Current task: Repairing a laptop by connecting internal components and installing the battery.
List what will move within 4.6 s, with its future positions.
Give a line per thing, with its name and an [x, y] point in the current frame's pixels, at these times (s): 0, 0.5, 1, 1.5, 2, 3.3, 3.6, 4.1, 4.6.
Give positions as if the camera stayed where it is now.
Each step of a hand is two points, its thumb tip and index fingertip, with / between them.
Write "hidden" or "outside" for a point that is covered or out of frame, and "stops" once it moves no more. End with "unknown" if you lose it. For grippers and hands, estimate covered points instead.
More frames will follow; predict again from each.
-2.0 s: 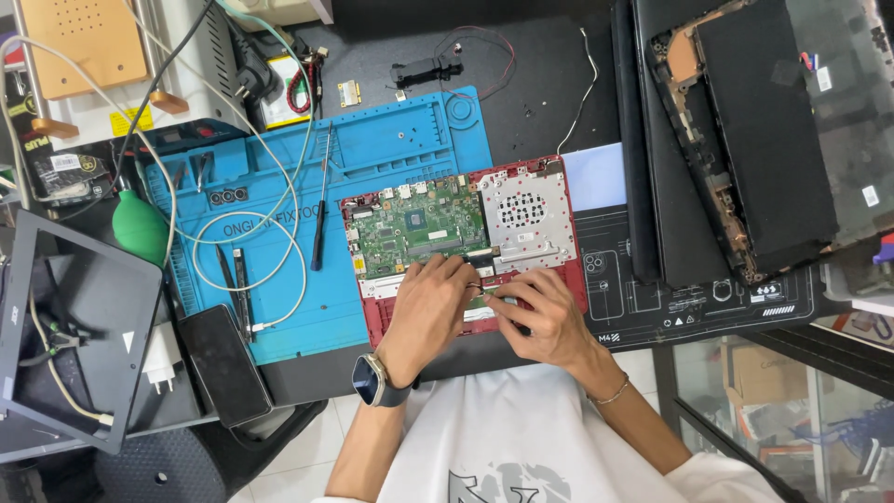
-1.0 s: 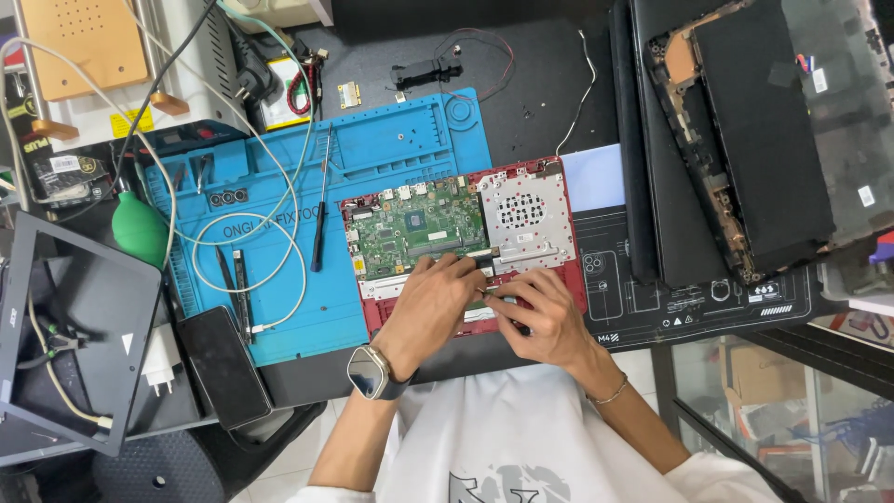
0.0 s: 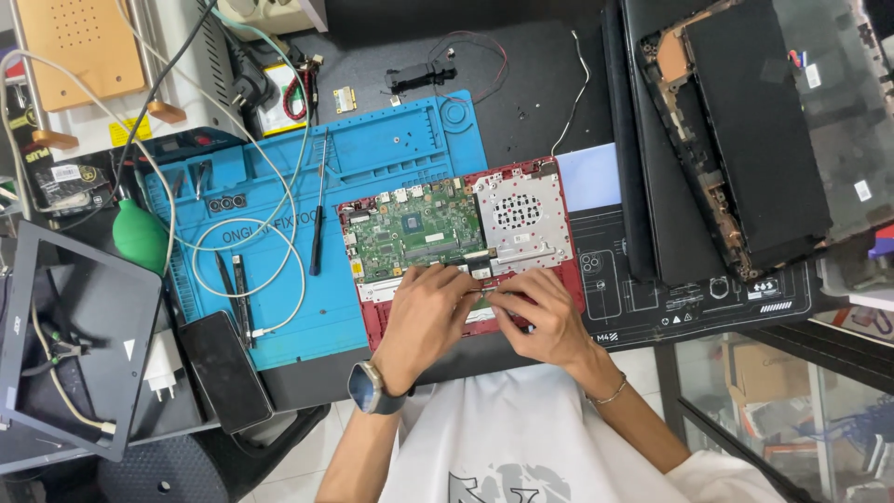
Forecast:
flat black laptop battery: [754, 134] [754, 134] [754, 134] [754, 134] [754, 134] [762, 115] [774, 117] [750, 159] [477, 322]
short black ribbon cable with blue ends: [485, 291] [468, 313] [466, 308] [460, 306] [444, 307] [289, 256] stops
left hand: [474, 299]/[473, 292] [459, 327]/[458, 317] [459, 324]/[461, 328] [447, 314]/[446, 312] [419, 316]/[419, 309] [417, 266]/[414, 239] [381, 259]/[380, 237] [359, 277]/[358, 259] [409, 311]/[412, 289]
right hand: [500, 308]/[494, 297] [478, 316]/[480, 307] [471, 313]/[464, 298] [485, 321]/[478, 301] [476, 325]/[472, 306] [736, 196]/[829, 152] [733, 201]/[831, 154] [823, 195]/[826, 198] [520, 286]/[530, 282]

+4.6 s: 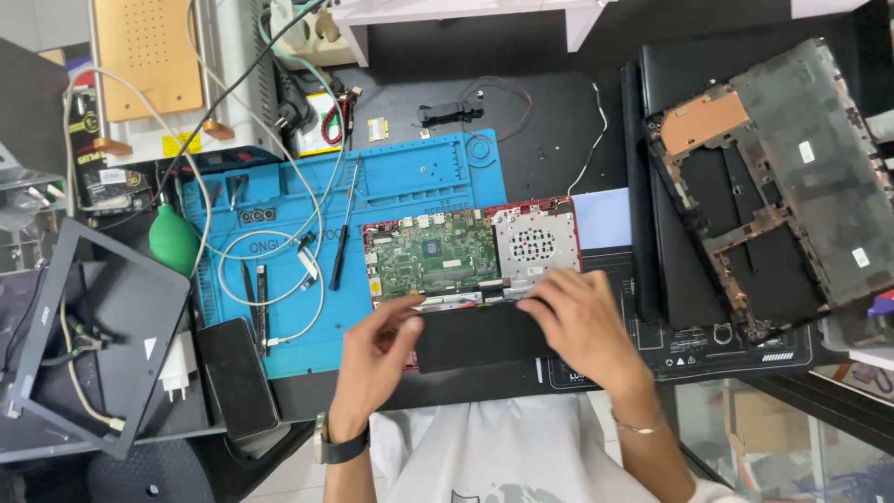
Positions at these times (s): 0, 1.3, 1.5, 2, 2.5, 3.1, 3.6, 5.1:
left hand: [416, 322]/[420, 302] [394, 307]/[395, 299] [397, 307]/[397, 297] [402, 317]/[394, 300] [403, 319]/[389, 298] [412, 322]/[388, 304] [423, 362]/[389, 306] [401, 357]/[389, 304]
right hand: [524, 306]/[533, 303] [560, 291]/[558, 278] [559, 292]/[558, 276] [556, 302]/[563, 284] [551, 304]/[558, 287] [550, 308]/[555, 283] [544, 362]/[545, 291] [555, 354]/[547, 283]

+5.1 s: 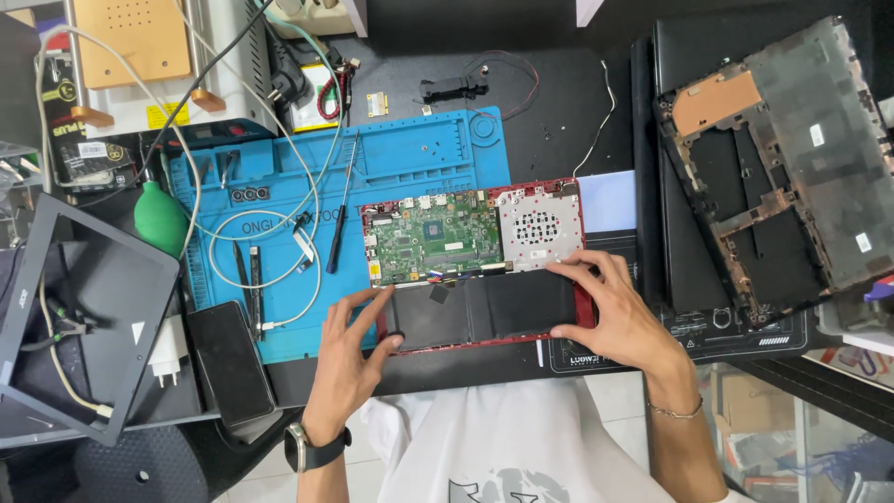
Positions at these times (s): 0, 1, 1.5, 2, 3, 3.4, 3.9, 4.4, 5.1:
flat black laptop battery: [479, 309] [482, 307] [482, 308] [482, 307] [441, 389] [301, 369] [439, 332] [472, 293] [479, 302]
left hand: [400, 341]/[389, 286] [395, 332]/[380, 284] [396, 333]/[381, 286] [398, 334]/[379, 290] [473, 424]/[454, 379] [218, 393]/[207, 388] [354, 339]/[346, 332] [388, 305]/[373, 297] [395, 311]/[379, 284]
right hand: [556, 338]/[550, 267] [565, 340]/[560, 266] [563, 340]/[561, 269] [565, 342]/[562, 266] [512, 455]/[495, 387] [485, 346]/[473, 293] [524, 336]/[521, 313] [558, 298]/[575, 269] [575, 303]/[583, 283]

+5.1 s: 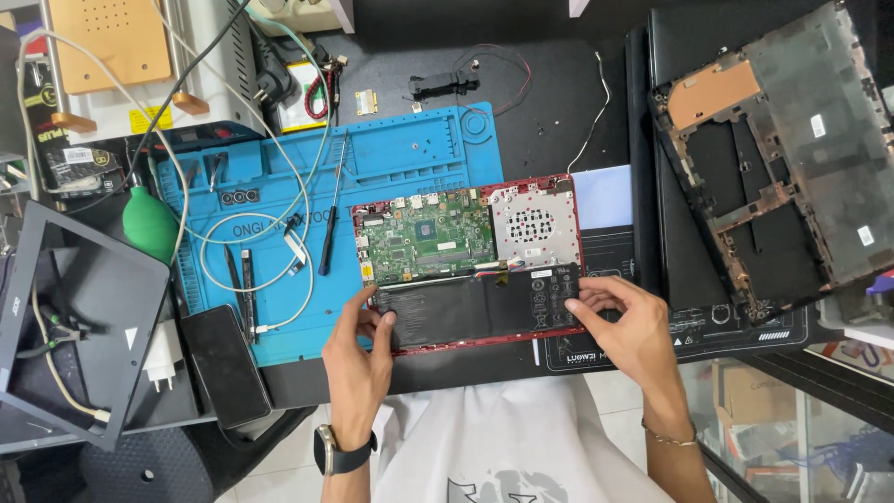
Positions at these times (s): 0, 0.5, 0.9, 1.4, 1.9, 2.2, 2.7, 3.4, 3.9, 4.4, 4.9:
flat black laptop battery: [475, 306] [477, 309] [479, 310] [479, 310] [465, 380] [452, 403] [489, 351] [415, 239] [438, 356] [452, 352] [462, 303]
left hand: [390, 317]/[372, 290] [393, 320]/[376, 289] [396, 317]/[378, 290] [396, 318]/[374, 290] [378, 336]/[353, 305] [361, 350]/[338, 318] [383, 368]/[375, 344] [402, 348]/[403, 332] [247, 358]/[333, 324] [379, 346]/[381, 327] [384, 304]/[370, 292]
right hand: [573, 304]/[581, 283] [574, 306]/[581, 286] [571, 310]/[581, 293] [566, 310]/[577, 293] [560, 423]/[569, 405] outside/[544, 501] [625, 325]/[646, 323] [484, 312]/[481, 280] [520, 367]/[508, 354] [538, 377]/[538, 289] [544, 327]/[546, 255]

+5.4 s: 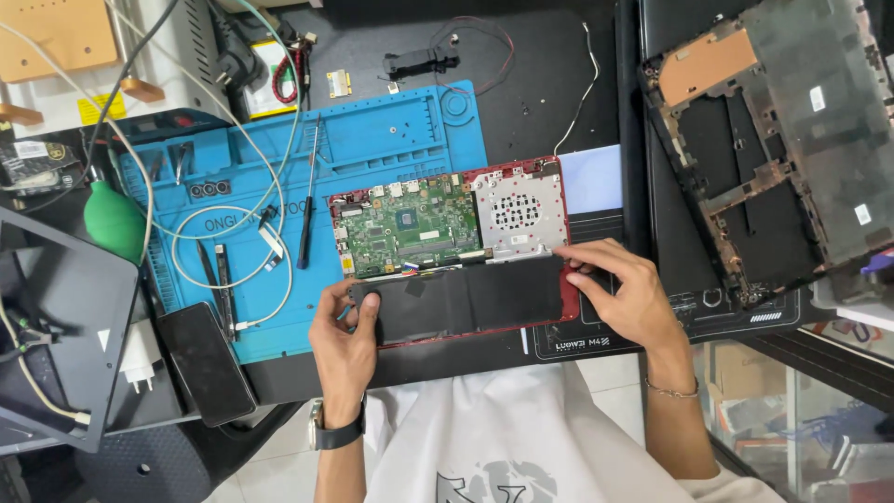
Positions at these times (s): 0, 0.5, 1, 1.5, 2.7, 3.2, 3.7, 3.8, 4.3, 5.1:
left hand: [375, 297]/[359, 284] [374, 296]/[357, 285] [376, 296]/[362, 285] [376, 296]/[365, 287] [373, 309]/[360, 304] [372, 312]/[359, 284] [372, 311]/[344, 278] [373, 312]/[342, 278] [377, 341]/[354, 291] [381, 349]/[357, 284]
right hand: [573, 277]/[561, 249] [580, 293]/[580, 263] [570, 299]/[576, 265] [562, 302]/[567, 268] [530, 308]/[539, 263] [497, 332]/[495, 264] [496, 336]/[493, 267] [496, 337]/[493, 266] [499, 337]/[494, 268] [512, 331]/[495, 272]

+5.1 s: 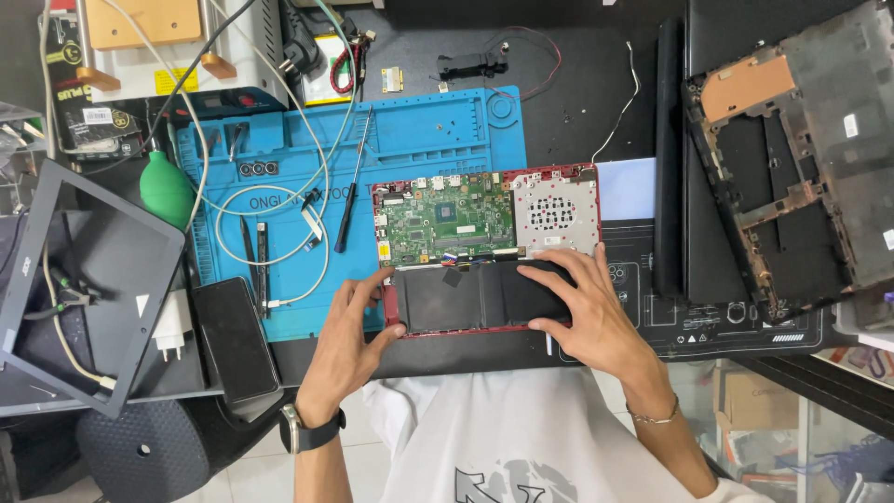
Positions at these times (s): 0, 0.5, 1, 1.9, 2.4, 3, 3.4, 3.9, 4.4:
left hand: [405, 334]/[389, 269] [400, 328]/[392, 269] [399, 306]/[390, 269] [406, 306]/[389, 273] [410, 317]/[390, 270] [403, 315]/[393, 273] [389, 303]/[392, 273] [393, 304]/[394, 272] [386, 297]/[388, 274]

